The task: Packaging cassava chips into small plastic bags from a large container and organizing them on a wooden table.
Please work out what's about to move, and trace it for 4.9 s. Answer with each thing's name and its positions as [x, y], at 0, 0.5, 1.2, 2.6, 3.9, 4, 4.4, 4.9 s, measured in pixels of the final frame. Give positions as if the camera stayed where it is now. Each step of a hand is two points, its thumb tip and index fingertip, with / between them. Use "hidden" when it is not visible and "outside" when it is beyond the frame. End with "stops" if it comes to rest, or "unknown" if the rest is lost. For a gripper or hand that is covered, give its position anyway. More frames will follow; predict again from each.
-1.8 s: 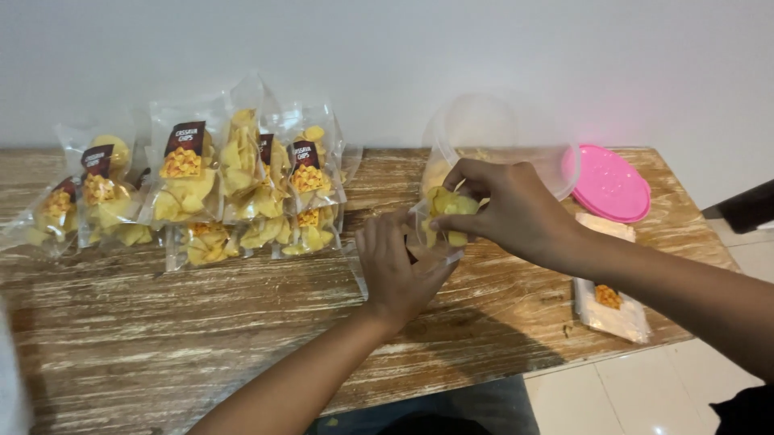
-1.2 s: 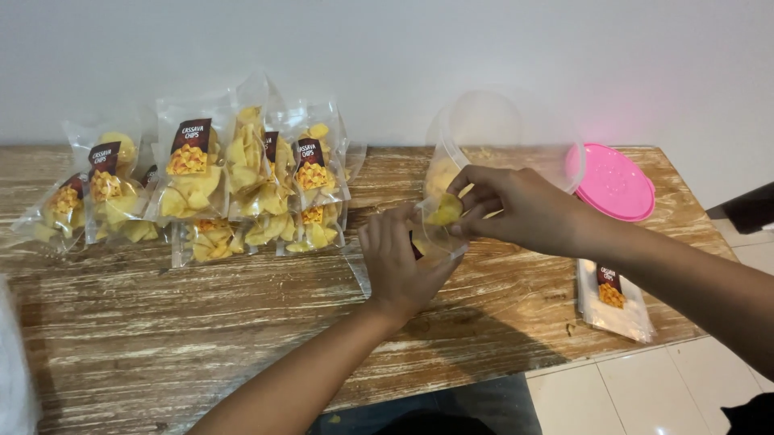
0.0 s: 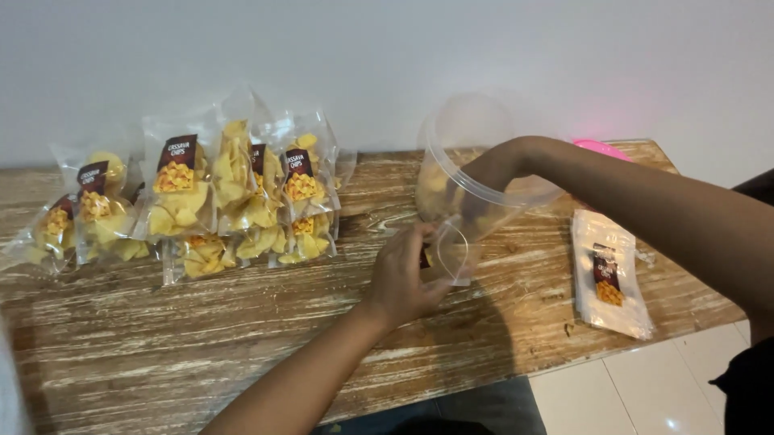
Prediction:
clear cassava chips pouch: [440, 254] [435, 251] [415, 238] [408, 240] [462, 127] [462, 126] [453, 133] [402, 227]
handful of cassava chips: hidden hidden hidden [502, 168] [511, 89] [503, 100] [472, 126] hidden
left hand: [461, 280]/[433, 236] [460, 269]/[432, 236] [451, 248]/[407, 219] [438, 247]/[410, 212] [529, 136]/[460, 80] [529, 133]/[458, 79] [525, 133]/[451, 88] [443, 233]/[398, 205]
right hand: [456, 219]/[446, 192] [460, 220]/[446, 190] [466, 196]/[447, 187] [509, 183]/[496, 160] [532, 92]/[506, 88] [528, 83]/[502, 80] [546, 36]/[531, 37] [474, 199]/[443, 179]

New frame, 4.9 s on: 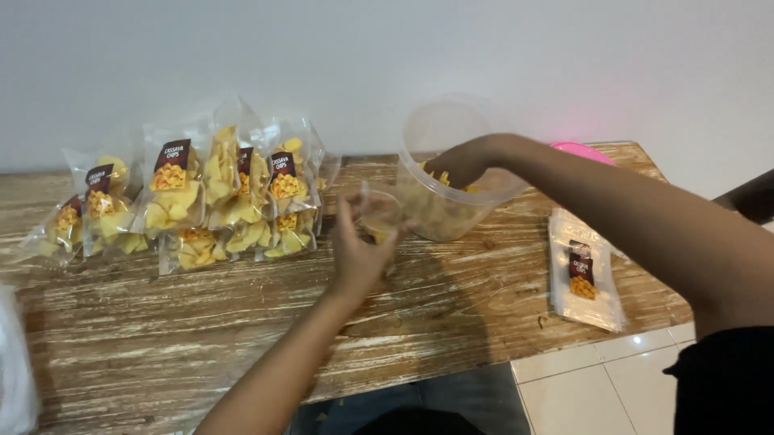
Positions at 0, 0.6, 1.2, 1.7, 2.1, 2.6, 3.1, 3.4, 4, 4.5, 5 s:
clear cassava chips pouch: [376, 222] [382, 231] [383, 227] [374, 218] [383, 184] [405, 137] [428, 127] [434, 126] [437, 131] [401, 203] [382, 221]
handful of cassava chips: hidden hidden hidden [450, 170] [473, 110] [476, 73] [475, 78] [475, 93] [468, 101] hidden hidden
left hand: [413, 228]/[372, 202] [417, 227]/[381, 206] [420, 228]/[379, 205] [419, 224]/[363, 189] [441, 185]/[376, 143] [462, 133]/[402, 102] [485, 125]/[424, 85] [493, 126]/[431, 83] [501, 128]/[439, 88] [441, 178]/[386, 160] [420, 230]/[375, 195]
right hand: [451, 199]/[424, 181] [431, 222]/[431, 215] [416, 227]/[408, 215] [439, 178]/[431, 171] [466, 111]/[458, 109] [473, 66]/[469, 64] [477, 69]/[476, 69] [490, 78]/[487, 82] [498, 77]/[481, 71] [472, 153]/[459, 143] [411, 220]/[410, 195]

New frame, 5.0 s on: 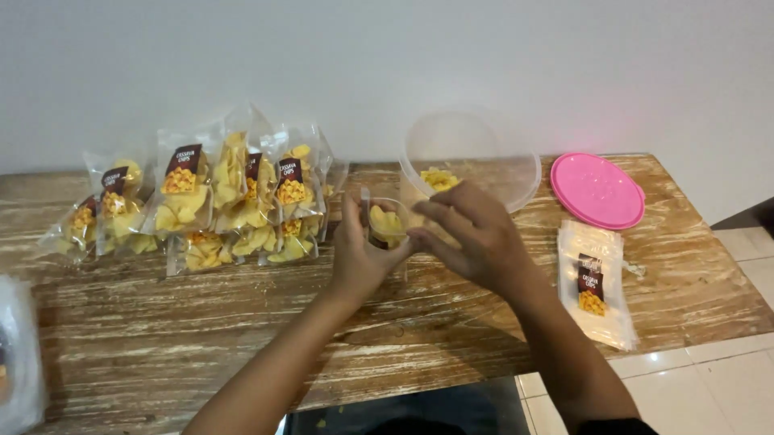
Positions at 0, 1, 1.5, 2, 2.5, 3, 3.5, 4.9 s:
clear cassava chips pouch: [386, 232] [399, 266] [406, 265] [404, 265] [405, 270] [406, 277] stops
left hand: [425, 242]/[380, 205] [372, 218]/[395, 229] [383, 218]/[399, 226] [401, 229]/[396, 231] [400, 226]/[397, 234] [399, 229]/[399, 236] [389, 222]/[401, 237] [392, 226]/[395, 251]
right hand: [415, 232]/[415, 207] [421, 227]/[413, 239] [424, 220]/[416, 235] [418, 224]/[414, 234] [404, 226]/[403, 234] [406, 226]/[405, 234] [416, 226]/[412, 247] [402, 236]/[400, 247]

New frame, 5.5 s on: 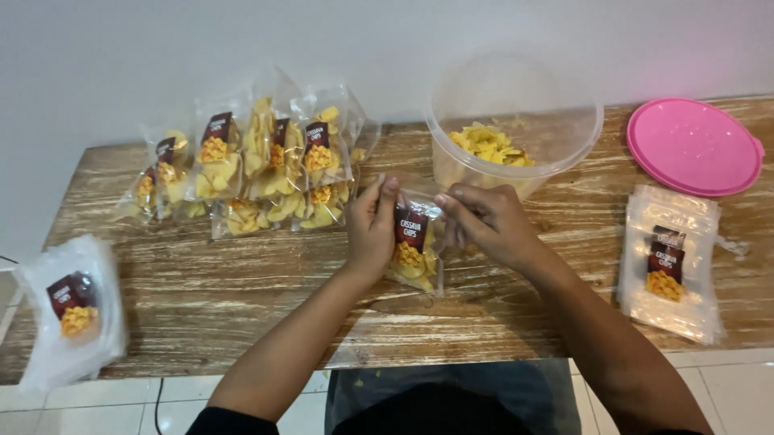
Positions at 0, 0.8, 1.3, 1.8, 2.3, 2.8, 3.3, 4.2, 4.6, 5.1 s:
clear cassava chips pouch: [412, 239] [338, 174] [233, 129] [228, 125] stops
clear cassava chips pouch: [666, 265] [666, 265] [666, 265] [666, 265] [666, 265] [665, 253] [673, 256] [710, 284] [470, 246] [416, 212]
left hand: [391, 179]/[404, 208] [323, 178]/[297, 124] [236, 167]/[217, 135] [269, 172]/[220, 124] [603, 295]/[630, 259] [669, 246]/[663, 191] [678, 251]/[664, 217] [710, 277]/[737, 278] [488, 252]/[485, 249] [444, 223]/[457, 250]
right hand: [442, 199]/[441, 223] [395, 131]/[373, 140] [254, 84]/[268, 73] [279, 115]/[283, 76] [623, 254]/[623, 233] [646, 274]/[650, 272] [663, 270]/[665, 271] [705, 300]/[751, 283] [515, 260]/[509, 247] [451, 227]/[447, 219]

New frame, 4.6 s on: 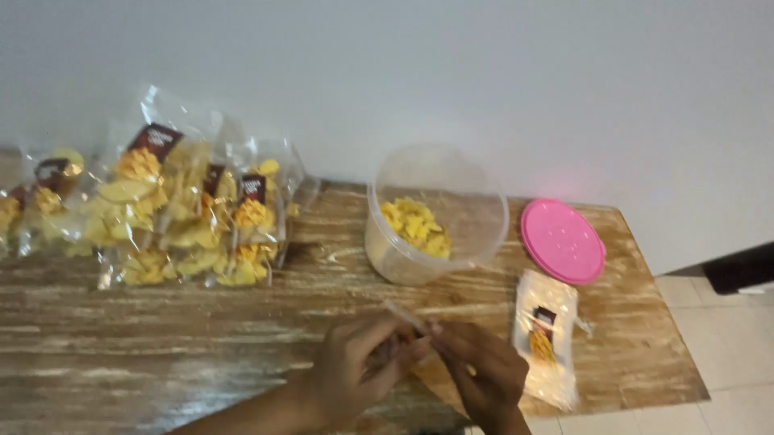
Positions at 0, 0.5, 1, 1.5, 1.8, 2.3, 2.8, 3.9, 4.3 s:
clear cassava chips pouch: [402, 332] [351, 290] [356, 292] [351, 299] [353, 299] [353, 299] [348, 305] [344, 300] [368, 287]
left hand: [419, 344]/[415, 336] [376, 298]/[385, 323] [394, 296]/[395, 316] [392, 301]/[394, 322] [391, 302]/[393, 322] [387, 299]/[395, 315] [387, 304]/[389, 326] [377, 305]/[366, 321] [406, 323]/[393, 266]
right hand: [438, 345]/[434, 333] [385, 309]/[380, 298] [388, 306]/[397, 309] [388, 313]/[394, 313] [388, 312]/[397, 313] [384, 312]/[397, 310] [386, 303]/[394, 310] [379, 313]/[367, 298] [395, 317]/[395, 302]

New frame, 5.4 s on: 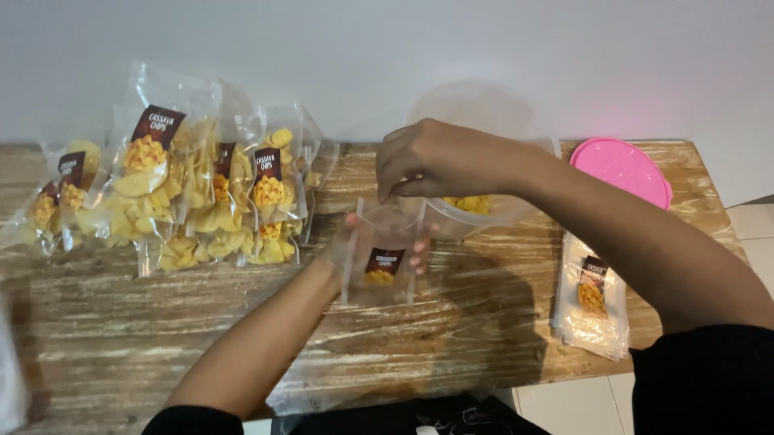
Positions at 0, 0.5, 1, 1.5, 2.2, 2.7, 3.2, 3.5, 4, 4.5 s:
clear cassava chips pouch: [385, 256] [381, 245] [381, 243] [384, 251] [387, 255] [394, 265] [393, 275] [392, 265] [387, 256] [381, 254]
handful of cassava chips: hidden hidden hidden [441, 163] [474, 157] [440, 187] [411, 214] [396, 228] hidden hidden
left hand: [336, 220]/[421, 221] [359, 219]/[420, 208] [366, 217]/[418, 209] [374, 222]/[427, 217] [384, 242]/[437, 233] [390, 243]/[438, 242] [389, 245]/[438, 218] [386, 239]/[443, 214] [357, 230]/[427, 206] [366, 230]/[428, 235]
right hand: [391, 202]/[381, 204] [472, 141]/[460, 137] [445, 185]/[425, 165] [447, 176]/[434, 166] [490, 153]/[481, 165] [447, 228]/[452, 229] [392, 256]/[419, 237] [394, 242]/[418, 232] [394, 216]/[386, 212] [425, 136]/[414, 148]

